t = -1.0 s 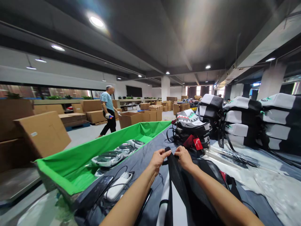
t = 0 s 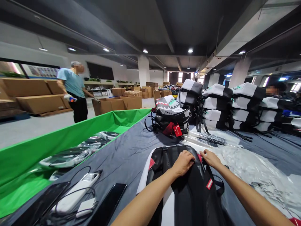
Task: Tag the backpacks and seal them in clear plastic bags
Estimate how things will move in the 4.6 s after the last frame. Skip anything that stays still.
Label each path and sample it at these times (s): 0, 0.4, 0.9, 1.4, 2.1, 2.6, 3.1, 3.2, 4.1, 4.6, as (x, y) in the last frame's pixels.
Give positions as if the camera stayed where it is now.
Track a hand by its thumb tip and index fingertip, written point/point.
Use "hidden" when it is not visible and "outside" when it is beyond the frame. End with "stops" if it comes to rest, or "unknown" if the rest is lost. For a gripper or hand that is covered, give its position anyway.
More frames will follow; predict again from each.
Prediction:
black and white backpack: (181, 191) (183, 195) (175, 187) (186, 201) (175, 187) (178, 187) (181, 205) (179, 208) (183, 196) (183, 201)
left hand: (193, 163)/(196, 161) (200, 163)/(202, 159) (199, 159)/(202, 162) (211, 163)/(210, 152) (200, 204)/(194, 214) (170, 152)/(165, 146) (165, 172)/(169, 165) (165, 172)/(169, 167) (183, 172)/(178, 159) (184, 173)/(183, 162)
right hand: (201, 151)/(203, 156) (211, 149)/(213, 156) (208, 166)/(213, 166) (201, 152)/(203, 150) (179, 153)/(181, 147) (179, 157)/(182, 148) (186, 173)/(184, 165) (188, 175)/(183, 167) (193, 153)/(191, 155) (188, 160)/(187, 159)

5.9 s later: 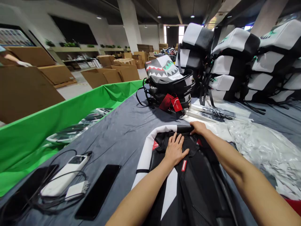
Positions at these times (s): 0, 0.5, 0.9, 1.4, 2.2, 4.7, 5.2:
black and white backpack: (183, 177) (178, 170) (179, 174) (176, 180) (179, 180) (181, 170) (180, 172)
right hand: (191, 136)/(190, 129) (156, 135)/(156, 130) (162, 162)/(160, 158) (168, 168)/(170, 169) outside (213, 121)/(212, 122) (219, 104)/(218, 109)

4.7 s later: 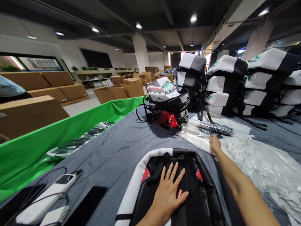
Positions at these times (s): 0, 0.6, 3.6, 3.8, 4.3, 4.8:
black and white backpack: (173, 196) (171, 203) hidden hidden (169, 202) (169, 202)
clear plastic bag: (214, 133) (208, 141) hidden hidden (159, 218) (160, 223)
left hand: (187, 193)/(186, 169) (200, 176)/(190, 158) unknown
right hand: (210, 136)/(210, 137) (209, 120)/(209, 125) unknown

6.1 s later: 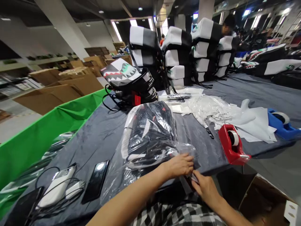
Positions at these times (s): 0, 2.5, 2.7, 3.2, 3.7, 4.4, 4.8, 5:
clear plastic bag: (148, 151) (156, 155) (159, 149) (157, 146) (155, 148) (155, 144) stops
left hand: (189, 171)/(189, 171) (101, 224)/(108, 211) (109, 197)/(121, 198) (113, 191)/(117, 195) (116, 203)/(114, 199) (112, 178)/(113, 176) (158, 165)/(154, 164) (153, 166)/(153, 170)
right hand: (193, 181)/(189, 177) (215, 161)/(217, 162) (204, 151)/(205, 156) (197, 148)/(201, 152) (204, 154)/(207, 153) (197, 138)/(198, 140) stops

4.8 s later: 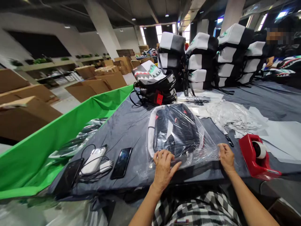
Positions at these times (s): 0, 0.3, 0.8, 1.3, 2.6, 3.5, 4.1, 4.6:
left hand: (179, 161)/(174, 160) (174, 161)/(173, 164) (173, 153)/(170, 160) (174, 155)/(171, 159) (173, 153)/(170, 160) (157, 156)/(157, 158) stops
right hand: (220, 144)/(218, 146) (220, 144)/(218, 146) (216, 143)/(214, 147) (277, 164)/(277, 169) (182, 154)/(185, 154) (183, 158)/(189, 155) unknown

